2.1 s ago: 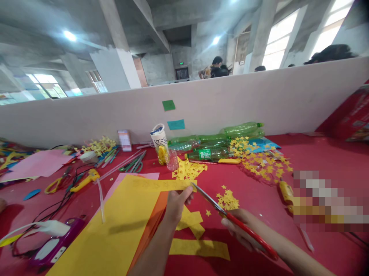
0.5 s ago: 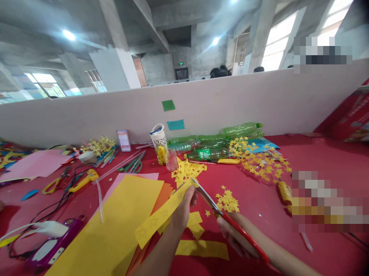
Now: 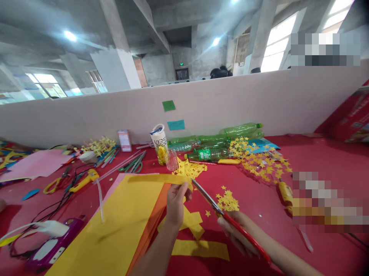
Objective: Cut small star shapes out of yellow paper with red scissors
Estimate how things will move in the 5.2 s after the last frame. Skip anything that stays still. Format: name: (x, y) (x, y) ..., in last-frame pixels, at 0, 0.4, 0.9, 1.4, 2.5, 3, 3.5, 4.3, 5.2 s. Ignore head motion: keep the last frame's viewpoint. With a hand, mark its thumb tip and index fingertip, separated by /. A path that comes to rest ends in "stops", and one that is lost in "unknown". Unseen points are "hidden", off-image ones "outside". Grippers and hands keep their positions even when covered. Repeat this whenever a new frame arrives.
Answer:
yellow paper strip: (161, 179) (175, 163) (183, 172) (181, 171) (183, 175) (184, 175) (184, 175) (183, 172) (175, 178)
left hand: (187, 184)/(189, 193) (186, 181)/(184, 190) (189, 181)/(188, 179) (189, 186)/(189, 175) (188, 190)/(190, 179) (188, 191)/(190, 180) (188, 190)/(190, 180) (190, 184)/(189, 184) (192, 185)/(192, 190)
right hand: (213, 217)/(228, 234) (215, 222)/(228, 237) (213, 225)/(230, 234) (218, 221)/(230, 239) (219, 221)/(234, 243) (218, 221)/(236, 243) (219, 221)/(234, 239) (217, 217)/(230, 233) (217, 219)/(228, 236)

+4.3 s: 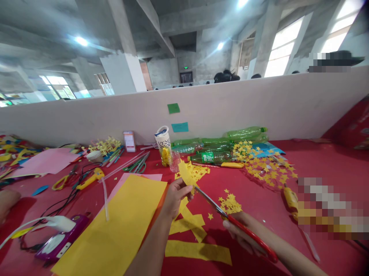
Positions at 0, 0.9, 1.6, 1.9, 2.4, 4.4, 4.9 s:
yellow paper strip: (187, 173) (179, 179) (180, 180) (181, 181) (180, 180) (194, 179) (196, 181)
left hand: (193, 186)/(192, 185) (195, 187)/(195, 192) (196, 188)/(196, 190) (196, 188)/(197, 193) (196, 188)/(196, 192) (192, 186)/(192, 175) (193, 187)/(193, 175)
right hand: (220, 219)/(233, 236) (220, 221)/(231, 240) (220, 220)/(230, 239) (219, 223)/(221, 235) (220, 218)/(223, 235) (220, 227)/(219, 230) (219, 220)/(232, 237)

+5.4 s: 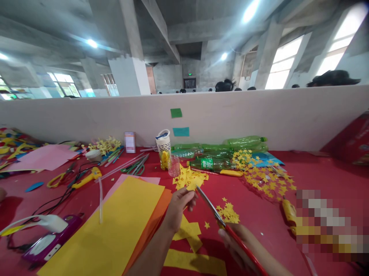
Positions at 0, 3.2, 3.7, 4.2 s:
yellow paper strip: (193, 184) (198, 190) (194, 187) (195, 187)
right hand: (214, 228)/(228, 245) (216, 232)/(217, 244) (216, 229)/(226, 248) unknown

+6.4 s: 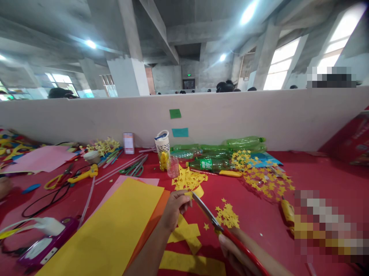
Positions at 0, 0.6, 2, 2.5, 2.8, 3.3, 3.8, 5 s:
yellow paper strip: (198, 192) (206, 191) (212, 213) (213, 213) (213, 212) (213, 212) (213, 212) (208, 187)
left hand: (190, 197)/(190, 207) (193, 195)/(194, 200) (189, 194)/(189, 203) stops
right hand: (215, 235)/(225, 252) (213, 230)/(227, 249) (216, 232)/(227, 253) (215, 234)/(207, 226) (217, 235)/(219, 252) (214, 233)/(228, 252) (214, 232)/(229, 253) (215, 233)/(229, 258)

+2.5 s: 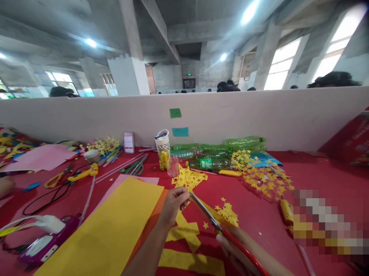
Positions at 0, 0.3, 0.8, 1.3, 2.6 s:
yellow paper strip: (212, 212) (212, 211) (212, 211) (212, 210) (207, 186)
right hand: (214, 233)/(207, 224) (216, 234)/(218, 250) (213, 231)/(227, 251) (213, 231)/(228, 251) (214, 232)/(228, 256)

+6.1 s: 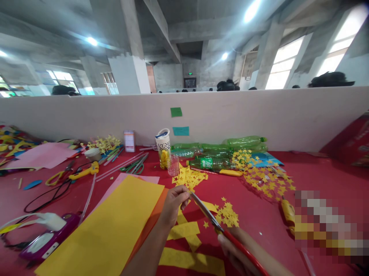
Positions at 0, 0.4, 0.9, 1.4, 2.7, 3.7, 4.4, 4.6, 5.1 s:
red-handled scissors: (222, 230) (222, 230) (222, 230) (222, 230) (220, 231) (242, 205) (241, 205) (242, 202) (247, 197)
yellow paper strip: (208, 206) (207, 206) (208, 206) (208, 206) (203, 207) (214, 221) (217, 226) (220, 223) (214, 209)
left hand: (189, 194)/(189, 199) (190, 194)/(188, 199) (189, 194)/(189, 200) (189, 193)/(189, 200) (189, 192)/(190, 202) (206, 203)/(210, 207) (208, 207)/(208, 201) (210, 207)/(208, 201) (205, 202)/(203, 191)
right hand: (217, 232)/(228, 254) (216, 233)/(225, 253) (214, 235)/(215, 243) (214, 234)/(210, 230) (215, 233)/(210, 226) (233, 205)/(235, 223) (231, 203)/(234, 221) (233, 202)/(233, 218) (231, 202)/(235, 208)

